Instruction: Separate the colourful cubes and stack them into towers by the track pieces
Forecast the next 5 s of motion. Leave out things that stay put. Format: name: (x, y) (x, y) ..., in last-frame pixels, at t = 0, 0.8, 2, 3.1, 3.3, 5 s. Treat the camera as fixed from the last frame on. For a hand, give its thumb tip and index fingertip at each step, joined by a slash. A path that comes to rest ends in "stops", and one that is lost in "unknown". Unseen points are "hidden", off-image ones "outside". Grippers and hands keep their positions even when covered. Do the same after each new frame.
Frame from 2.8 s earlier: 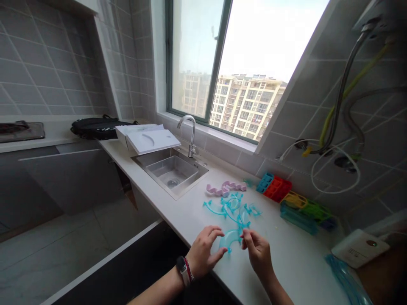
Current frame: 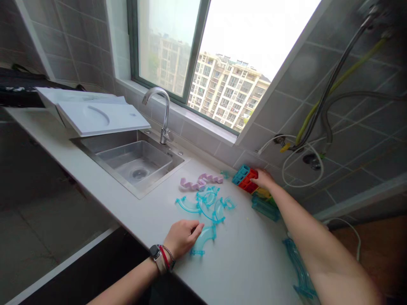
red cube: (254, 176) (257, 179) (282, 225) (316, 299) outside (276, 239)
red cube: (252, 183) (254, 185) (279, 237) outside outside outside
red cube: (249, 189) (251, 191) (270, 244) (279, 295) outside outside
orange cube: (251, 174) (253, 176) (271, 219) (253, 254) (260, 264) (254, 260)
orange cube: (247, 180) (248, 182) (263, 230) (248, 265) (253, 275) (249, 272)
orange cube: (243, 185) (244, 187) (255, 238) (241, 273) (247, 281) (242, 279)
light blue cube: (244, 170) (245, 172) (257, 219) (239, 257) (244, 267) (240, 263)
light blue cube: (240, 175) (241, 177) (248, 225) (231, 260) (233, 272) (230, 270)
light blue cube: (237, 180) (236, 183) (241, 233) (227, 268) (227, 286) (226, 282)
left hand: (203, 225)/(194, 238) (202, 224)/(194, 237) (213, 238)/(209, 219) (248, 287)/(239, 249) outside/(239, 271) unknown
right hand: (251, 179)/(252, 172) (253, 181)/(252, 175) (280, 233)/(271, 216) outside/(318, 289) outside outside

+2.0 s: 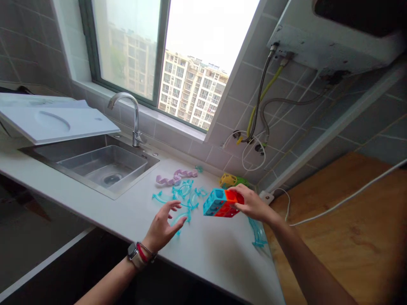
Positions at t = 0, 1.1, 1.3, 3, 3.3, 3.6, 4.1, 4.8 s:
red cube: (237, 198) (262, 245) (271, 275) (240, 213) stops
red cube: (233, 206) (251, 250) (259, 281) outside (248, 251) (244, 243) (248, 246) (248, 246)
red cube: (228, 213) (238, 249) (242, 276) outside outside (125, 270) (157, 208) (156, 209)
orange cube: (230, 196) (219, 226) (221, 229) (219, 228) (219, 228) (219, 228) (219, 228) (220, 241)
orange cube: (225, 205) (216, 235) (217, 238) (216, 238) (216, 238) (216, 238) (216, 238) (210, 248)
orange cube: (220, 213) (212, 243) (214, 244) (212, 245) (212, 245) (212, 245) (212, 245) (206, 256)
light blue cube: (218, 197) (208, 230) (209, 232) (207, 231) (207, 231) (207, 231) (207, 231) (202, 233)
light blue cube: (213, 203) (204, 235) (203, 240) (201, 240) (201, 240) (201, 240) (201, 240) (196, 241)
light blue cube: (208, 210) (200, 241) (198, 249) (198, 250) (198, 250) (198, 250) (198, 250) hidden
left hand: (185, 217)/(181, 204) (214, 246)/(207, 222) (210, 257)/(201, 232) unknown
right hand: (233, 203)/(227, 192) (261, 244)/(261, 236) (277, 283)/(276, 270) outside (243, 251)/(244, 238) (238, 243)/(245, 228) (241, 259)/(251, 244) (218, 248)/(220, 224)

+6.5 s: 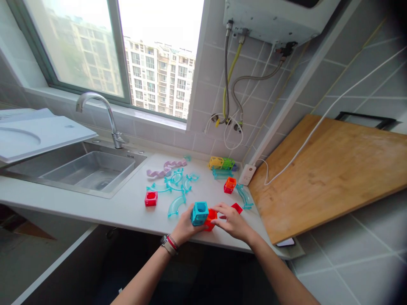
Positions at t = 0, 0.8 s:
orange cube: (212, 217) (225, 205)
right hand: (212, 222)/(207, 209) (229, 208)/(226, 198)

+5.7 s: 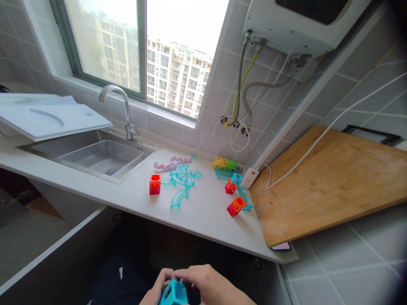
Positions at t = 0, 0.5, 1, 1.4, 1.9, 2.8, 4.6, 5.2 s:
light blue cube: (174, 293) (246, 197) (243, 198) stops
light blue cube: (166, 302) (161, 291) (157, 281) (151, 176) (158, 173) (157, 173) hidden (156, 174)
purple cube: hidden hidden hidden (243, 169) (243, 169) (243, 169) (233, 160) (220, 219)
yellow and green cube block: (225, 164) (225, 164) (225, 164) (225, 164) (225, 164) (225, 164) (217, 155) (197, 214)
right hand: outside/(171, 285) (248, 198)/(250, 191) (232, 220)/(232, 213) (219, 222)/(216, 223) (220, 222)/(216, 224) (220, 221)/(216, 224) (218, 222)/(215, 223) (217, 227)/(221, 211)

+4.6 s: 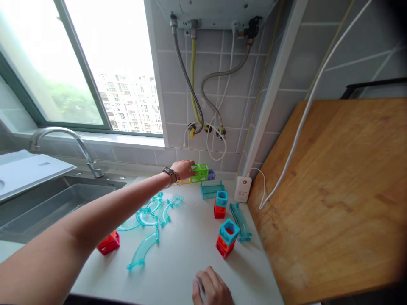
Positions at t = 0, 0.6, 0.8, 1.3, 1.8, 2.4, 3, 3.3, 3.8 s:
purple cube: (211, 175) (191, 289) (195, 297) (200, 282) (205, 277) (236, 243) (237, 221) (238, 221) (241, 224)
yellow and green cube block: (193, 174) (162, 280) (169, 282) (169, 272) stops
left hand: (197, 173)/(194, 166) (150, 293)/(158, 266) (157, 299)/(165, 272) (172, 296)/(187, 261) (173, 294)/(188, 261) stops
right hand: (200, 281)/(197, 282) (193, 300)/(202, 260) outside/(196, 274) (195, 292)/(202, 263) (203, 284)/(206, 258) (232, 261)/(240, 234) (232, 227)/(240, 211) (231, 227)/(240, 212) (237, 237)/(247, 216)

